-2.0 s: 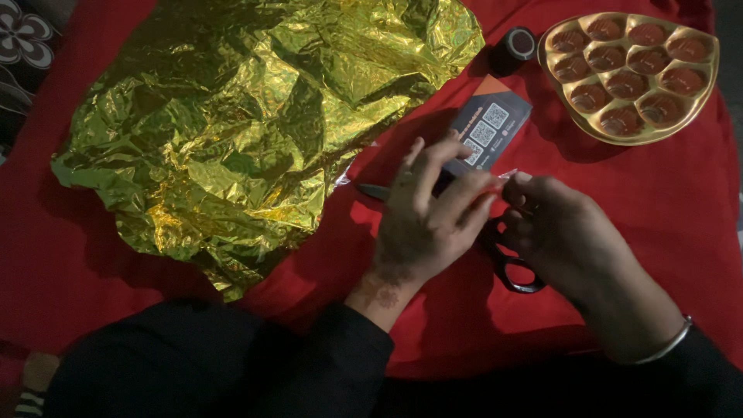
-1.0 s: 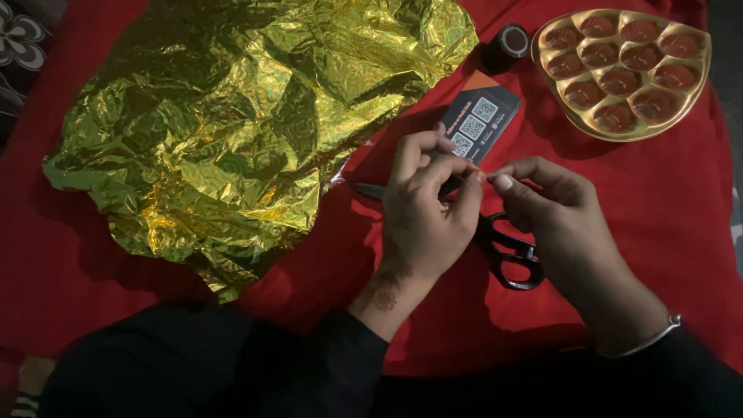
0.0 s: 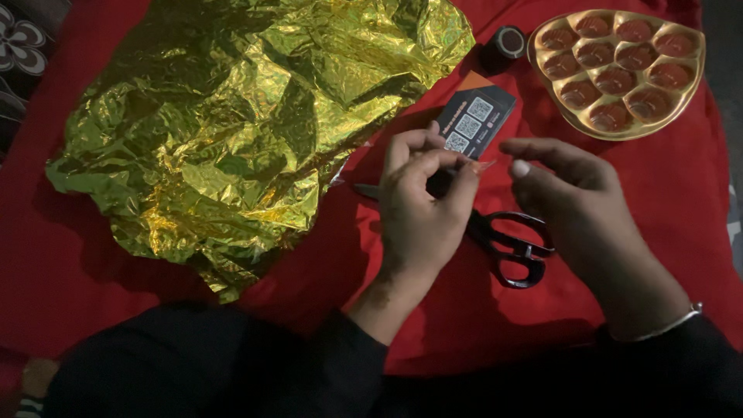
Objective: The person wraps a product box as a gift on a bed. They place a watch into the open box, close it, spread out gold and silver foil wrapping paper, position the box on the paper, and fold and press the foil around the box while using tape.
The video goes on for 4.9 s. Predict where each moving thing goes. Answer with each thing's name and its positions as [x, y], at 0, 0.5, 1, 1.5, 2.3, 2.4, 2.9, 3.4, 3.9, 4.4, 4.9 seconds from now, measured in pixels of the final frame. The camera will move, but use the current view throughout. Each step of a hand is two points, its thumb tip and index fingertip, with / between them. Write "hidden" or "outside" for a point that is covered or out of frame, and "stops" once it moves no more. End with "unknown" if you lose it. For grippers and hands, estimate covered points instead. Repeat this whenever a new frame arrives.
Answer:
dark product box with orange corner: [470, 123] [468, 122] [469, 122] [469, 120] [476, 130] [476, 131] [477, 129] [482, 123] [490, 131] stops
small piece of clear tape: [484, 165] [487, 175] [487, 172] [488, 177] [482, 173] [482, 172] [490, 177] [541, 138] [519, 132] [507, 148] [502, 148]
left hand: [476, 166]/[470, 166] [478, 173]/[472, 174] [474, 176]/[472, 175] [482, 182]/[474, 179] [469, 167]/[466, 170] [470, 171]/[466, 172] [480, 179]/[472, 179] [502, 196]/[483, 163] [487, 182]/[477, 147] [478, 176]/[469, 134] [477, 179]/[494, 138]
right hand: [520, 167]/[505, 148] [502, 185]/[491, 163] [509, 178]/[493, 173] [507, 175]/[493, 183] [506, 174]/[497, 179] [524, 169]/[508, 172] [511, 174]/[494, 182] [549, 139]/[544, 142] [534, 144]/[532, 135] [522, 163]/[512, 151] [518, 166]/[505, 147]

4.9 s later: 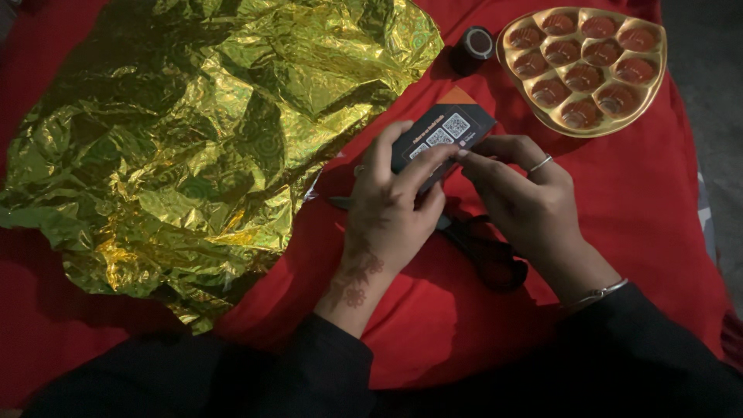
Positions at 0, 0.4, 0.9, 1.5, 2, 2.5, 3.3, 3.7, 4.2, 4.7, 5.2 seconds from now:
dark product box with orange corner: [441, 139] [424, 127] [423, 130] [445, 148] [480, 147] [490, 140] stops
gold and silver foil wrapping sheet: [212, 139] [212, 139] [212, 139] [212, 139] [212, 139] [212, 139] [184, 130] [196, 128] [182, 134] [203, 152] [198, 156]
small piece of clear tape: hidden hidden hidden hidden hidden hidden hidden [303, 215] [283, 214] [326, 207] [325, 207]
left hand: [438, 186]/[449, 146] [428, 166]/[436, 129] [424, 169]/[426, 129] [441, 195]/[399, 134] [495, 245]/[471, 159] [307, 237]/[286, 205] [282, 244]/[256, 215] [256, 221]/[242, 217] [253, 220]/[237, 219] [272, 217]/[260, 212] [315, 232]/[314, 227]
right hand: [475, 170]/[460, 154] [472, 182]/[441, 143] [476, 185]/[447, 143] [525, 164]/[506, 149] [511, 160]/[494, 150] [519, 157]/[540, 122] [318, 220]/[323, 198] [319, 222]/[319, 216] [337, 206]/[356, 179] [334, 199]/[336, 192] [330, 204]/[336, 196]

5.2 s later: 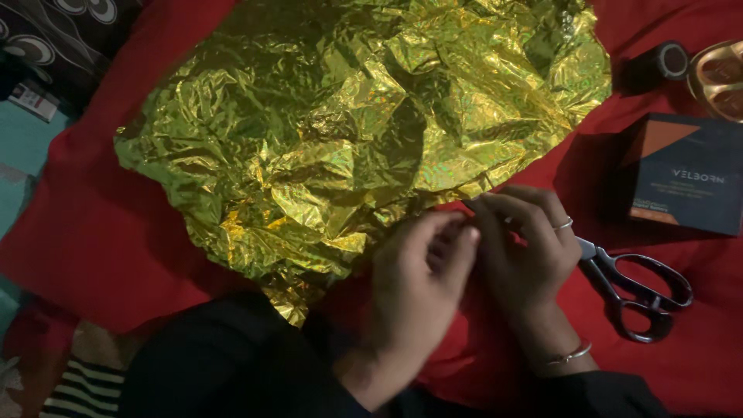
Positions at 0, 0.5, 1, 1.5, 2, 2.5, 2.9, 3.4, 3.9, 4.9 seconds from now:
dark product box with orange corner: [687, 174] [687, 174] [687, 174] [687, 174] [687, 174] [687, 174] [687, 174] [687, 174] [687, 174] [734, 178]
gold and silver foil wrapping sheet: [360, 122] [360, 116] [359, 122] [364, 127] [354, 122] [346, 121] [345, 118] [339, 127] [344, 124] [364, 99]
small piece of clear tape: [471, 204] [468, 200] [461, 208] [460, 211] [461, 208] [467, 208] [466, 209] [463, 211] [453, 202] [554, 205]
left hand: [472, 233]/[464, 224] [456, 197]/[458, 202] [449, 204]/[446, 206] [451, 208]/[442, 207] [440, 206]/[441, 208] [465, 237]/[428, 260] [474, 221]/[473, 201] [460, 207]/[453, 207] [443, 199]/[435, 201] [546, 197]/[544, 190]
right hand: [476, 203]/[491, 197] [472, 206]/[483, 202] [473, 210]/[481, 207] [473, 211]/[477, 206] [486, 204]/[482, 216] [496, 194]/[475, 198] [487, 199]/[475, 209] [476, 204]/[468, 217] [479, 199]/[469, 212] [646, 226]/outside

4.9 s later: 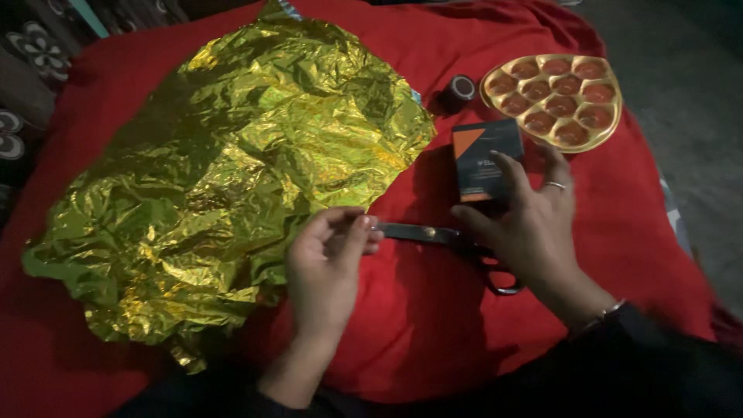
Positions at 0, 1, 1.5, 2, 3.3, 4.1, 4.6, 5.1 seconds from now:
dark product box with orange corner: [488, 163] [465, 182] [466, 175] [467, 173] [513, 136] [489, 154] stops
gold and silver foil wrapping sheet: [226, 186] [226, 186] [226, 186] [226, 186] [226, 186] [194, 175] [178, 170] [205, 133]
small piece of clear tape: [375, 223] [447, 178] hidden hidden hidden hidden hidden hidden
left hand: [364, 220]/[365, 214] [442, 184]/[442, 174] [474, 186]/[468, 171] [477, 215]/[472, 175] [398, 215]/[403, 190] [252, 265]/[244, 216] [223, 251]/[216, 212] [161, 263]/[145, 235]
right hand: [459, 214]/[499, 151] [512, 178]/[491, 164] [515, 171]/[493, 160] [516, 168]/[495, 158] [499, 184]/[554, 133] [387, 275]/[382, 249] [280, 245]/[259, 189] [341, 138]/[325, 127]

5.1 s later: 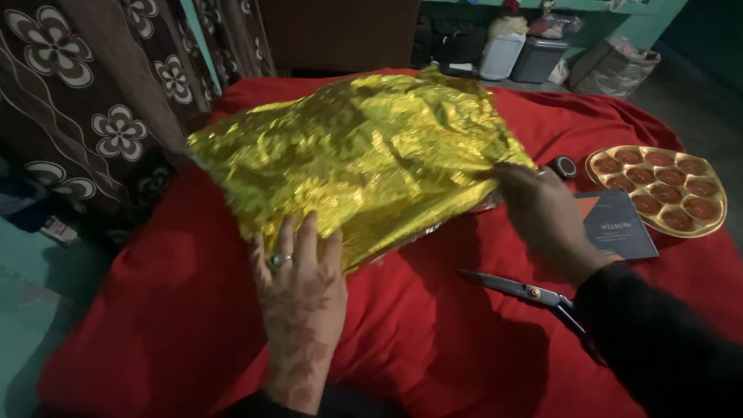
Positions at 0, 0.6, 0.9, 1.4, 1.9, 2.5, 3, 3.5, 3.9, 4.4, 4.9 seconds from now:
gold and silver foil wrapping sheet: [354, 163] [377, 172] [372, 175] [354, 180] [366, 175] [380, 191] [364, 204] [367, 213] [348, 223] [344, 246] [355, 235]
left hand: [336, 260]/[333, 234] [315, 239]/[312, 231] [312, 233]/[319, 229] [121, 180]/[141, 158] [127, 257]/[111, 242] [275, 252]/[218, 151] [351, 225]/[351, 185] [318, 177]/[317, 165] [120, 111]/[113, 126] [130, 147]/[117, 173] [134, 149]/[134, 170]
right hand: [503, 187]/[488, 176] [499, 197]/[524, 178] [449, 243]/[443, 258] [516, 195]/[511, 189] [549, 182]/[545, 175] [542, 190]/[569, 162] [555, 188]/[554, 167] [541, 177]/[542, 164] [576, 199]/[562, 182] [553, 142]/[541, 146] [567, 130]/[566, 146]

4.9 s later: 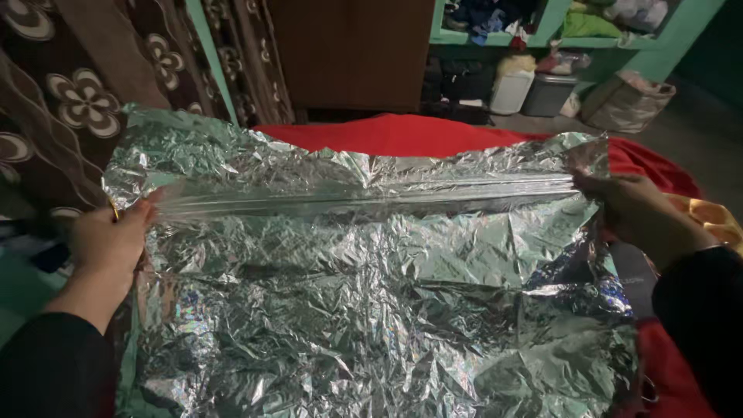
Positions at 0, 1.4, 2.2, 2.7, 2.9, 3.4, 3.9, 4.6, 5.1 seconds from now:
gold and silver foil wrapping sheet: [366, 284] [337, 274] [345, 264] [375, 272] [366, 270] [353, 269] [346, 268] [343, 276] [356, 288]
left hand: [145, 205]/[144, 225] [373, 283]/[355, 212] [349, 221]/[350, 191] [185, 243]/[162, 231] [142, 202]/[136, 197] [353, 223]/[340, 179] [350, 225]/[338, 181] [355, 223]/[341, 179] [457, 330]/[430, 278]
right hand: [583, 176]/[583, 192] [380, 168]/[381, 166] [362, 202]/[365, 163] [354, 225]/[354, 184] [356, 224]/[357, 181] [386, 210]/[383, 174] [394, 209]/[398, 174] [455, 223]/[465, 192] [556, 287]/[545, 218]

